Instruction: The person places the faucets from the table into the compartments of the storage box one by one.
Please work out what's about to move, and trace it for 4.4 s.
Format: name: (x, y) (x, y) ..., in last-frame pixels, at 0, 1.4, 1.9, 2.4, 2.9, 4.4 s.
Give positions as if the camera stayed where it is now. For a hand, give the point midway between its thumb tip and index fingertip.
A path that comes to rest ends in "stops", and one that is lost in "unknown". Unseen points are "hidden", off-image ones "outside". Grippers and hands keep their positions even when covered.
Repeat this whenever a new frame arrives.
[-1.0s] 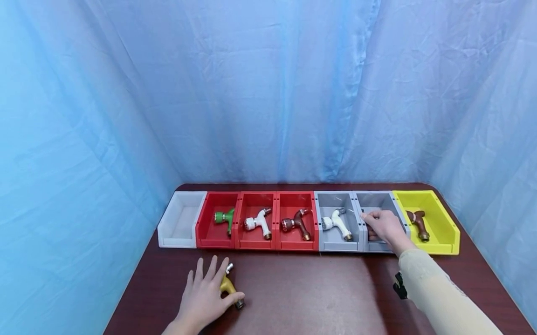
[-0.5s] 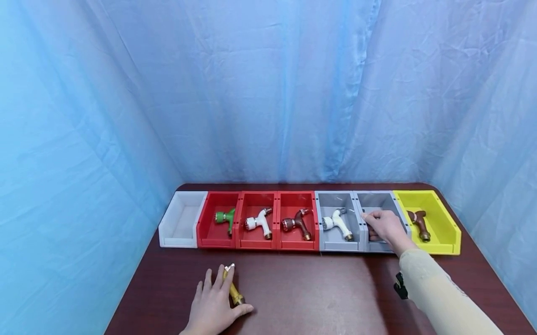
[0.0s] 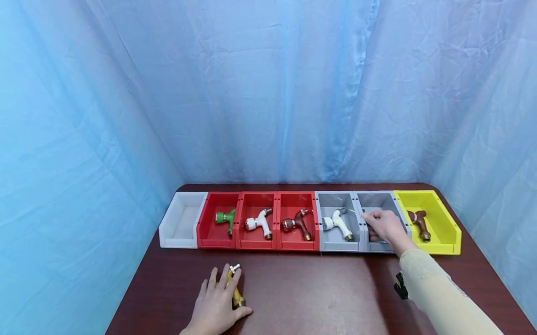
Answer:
yellow faucet: (234, 286) (225, 277) (217, 265) (206, 246) (195, 230) hidden
left hand: (248, 290) (234, 287) (227, 273) (215, 254) (203, 239) unknown

